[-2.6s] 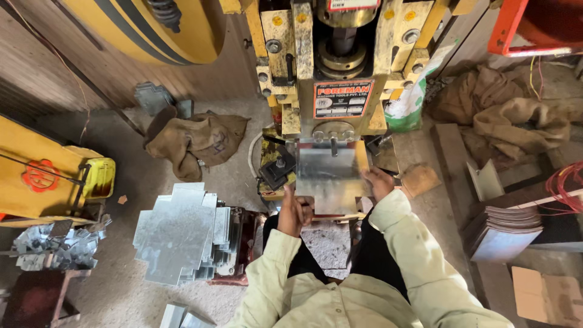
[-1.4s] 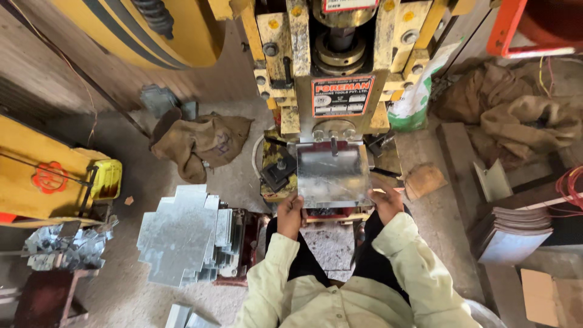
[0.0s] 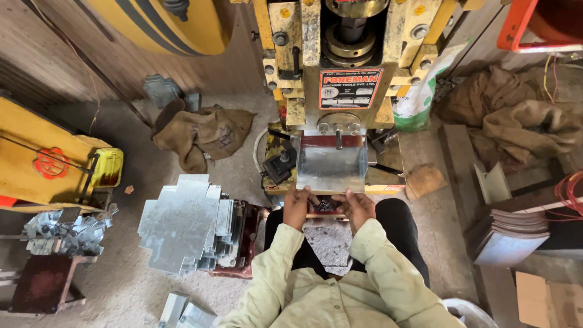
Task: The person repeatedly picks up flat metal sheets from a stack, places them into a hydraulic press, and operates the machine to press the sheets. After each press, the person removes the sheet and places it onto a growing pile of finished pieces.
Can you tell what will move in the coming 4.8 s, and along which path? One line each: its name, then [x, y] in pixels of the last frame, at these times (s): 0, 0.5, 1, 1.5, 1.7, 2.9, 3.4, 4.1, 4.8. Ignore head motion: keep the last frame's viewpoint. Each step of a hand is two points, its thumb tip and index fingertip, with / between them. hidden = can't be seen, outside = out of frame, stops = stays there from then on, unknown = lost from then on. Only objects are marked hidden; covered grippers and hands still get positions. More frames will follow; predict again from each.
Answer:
notched galvanized metal sheet: [332, 165] [336, 167] [340, 155] [361, 197] [351, 189] [340, 156] [334, 167] [276, 227] hidden
left hand: [308, 188]/[309, 183] [314, 194]/[315, 192] [337, 190]/[337, 189] [323, 192]/[324, 211] [292, 177]/[310, 190] [312, 173]/[296, 165] [313, 194]/[298, 174] [324, 245]/[324, 240] [183, 221]/[156, 217]
right hand: [350, 191]/[344, 193] [353, 192]/[349, 193] [364, 196]/[360, 192] [404, 184]/[372, 180] [379, 187]/[384, 172] [363, 175]/[378, 162] [372, 181]/[369, 171] [312, 232]/[319, 213] [292, 274]/[281, 272]

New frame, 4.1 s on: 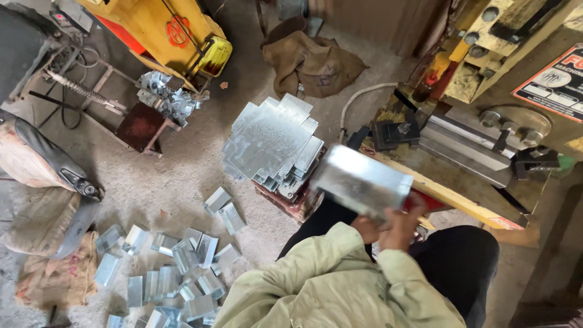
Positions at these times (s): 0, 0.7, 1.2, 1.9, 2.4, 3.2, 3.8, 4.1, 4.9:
notched galvanized metal sheet: [268, 138] [275, 132] [263, 147] [434, 189] [453, 180] [473, 168] [487, 193] [470, 202] [452, 171]
left hand: [386, 223]/[388, 218] [275, 129]/[254, 113] [249, 133]/[236, 130] [401, 181]/[400, 172] [404, 177]/[409, 172] [399, 162]/[410, 172] [420, 190]/[439, 186] [421, 194]/[424, 184] [398, 176]/[401, 179]
right hand: [392, 207]/[409, 193] [355, 232]/[341, 223] [409, 242]/[397, 234] [451, 233]/[444, 225] [475, 222]/[481, 208] [542, 225]/[522, 208] [430, 243]/[423, 233] [513, 246]/[517, 235] [492, 210]/[488, 201]

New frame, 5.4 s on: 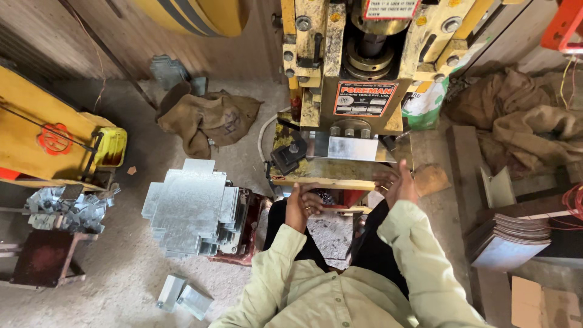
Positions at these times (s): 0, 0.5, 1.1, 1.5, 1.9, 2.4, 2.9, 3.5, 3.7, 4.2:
notched galvanized metal sheet: [344, 149] [352, 162] [346, 159] [348, 155] [349, 150] [354, 172] [349, 150] [348, 150] [350, 145] [346, 175]
left hand: [294, 182]/[317, 185] [322, 185]/[327, 178] [321, 187]/[322, 182] [341, 197]/[341, 191] [347, 163]/[349, 175] [295, 166]/[322, 168] [321, 171]/[320, 165] [320, 166]/[304, 150] [323, 162]/[305, 149] [325, 206]/[309, 180]
right hand: [404, 162]/[391, 162] [371, 185]/[375, 177] [356, 186]/[352, 186] [355, 193]/[357, 187] [384, 192]/[368, 194] [384, 175]/[392, 155] [365, 179]/[382, 166] [368, 170]/[389, 160] [369, 166]/[399, 151] [378, 177]/[381, 171]

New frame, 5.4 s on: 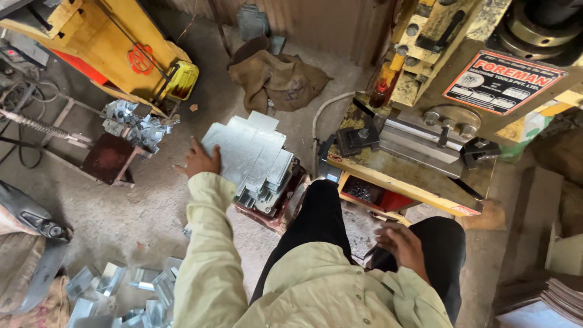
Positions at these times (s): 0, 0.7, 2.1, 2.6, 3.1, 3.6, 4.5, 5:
notched galvanized metal sheet: [242, 151] [364, 193] [421, 152] [424, 167] [408, 166] [411, 161] [434, 169] [414, 157]
left hand: [217, 146]/[190, 136] [334, 174]/[330, 176] [357, 160]/[367, 170] [372, 174]/[395, 183] [365, 170]/[367, 174] [368, 170]/[374, 166] [377, 167]/[384, 168] [376, 169]/[378, 159]
right hand: [391, 231]/[384, 226] [386, 240]/[387, 217] [479, 195]/[456, 189] [412, 205]/[404, 199] [444, 207]/[459, 194] [446, 196]/[446, 185] [455, 196]/[456, 188] [416, 186]/[407, 186]

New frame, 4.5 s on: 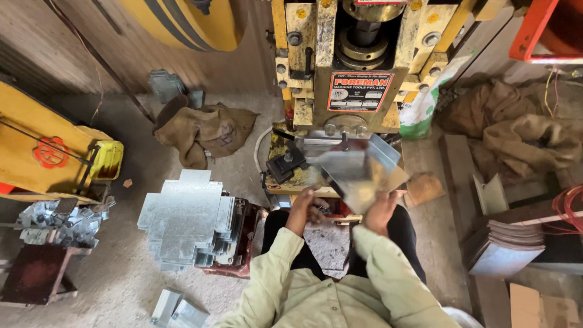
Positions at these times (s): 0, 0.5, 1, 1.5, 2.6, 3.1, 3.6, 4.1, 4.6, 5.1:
notched galvanized metal sheet: [358, 173] [339, 168] [344, 158] [364, 195] [343, 156] [342, 150] [309, 199] hidden hidden hidden
left hand: [309, 189]/[318, 187] [312, 190]/[311, 180] [339, 185]/[340, 187] [330, 191]/[335, 196] [316, 173]/[300, 157] [311, 176]/[306, 150] [304, 244]/[306, 233] [242, 200]/[239, 197] [155, 222]/[128, 222] [157, 213]/[150, 217]
right hand: [385, 189]/[384, 182] [351, 192]/[344, 195] [363, 199]/[352, 199] [409, 188]/[391, 179] [365, 177]/[379, 163] [366, 170]/[370, 159] [341, 204]/[346, 189] [261, 284]/[255, 287] [334, 261]/[329, 261] [333, 256]/[327, 254]

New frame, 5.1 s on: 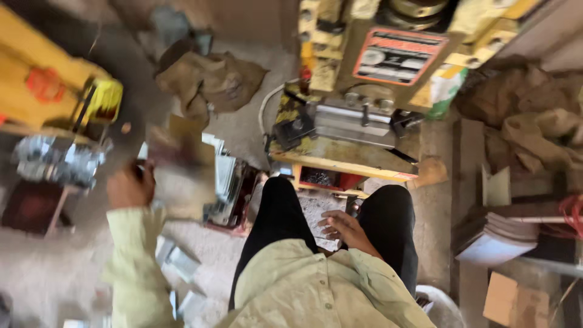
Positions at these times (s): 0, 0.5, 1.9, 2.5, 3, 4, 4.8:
notched galvanized metal sheet: [180, 169] [322, 179] [355, 135] [361, 150] [348, 149] [349, 136] [347, 139]
left hand: [151, 162]/[144, 165] [284, 173]/[285, 174] [298, 150]/[309, 164] [331, 174]/[342, 163] [311, 167]/[310, 172] [294, 152]/[316, 156] [315, 158]/[315, 143]
right hand: [330, 218]/[323, 216] [351, 212]/[342, 202] [410, 158]/[380, 160] [344, 225]/[332, 223] [380, 183]/[387, 165] [404, 144]/[388, 141] [352, 167]/[348, 168]

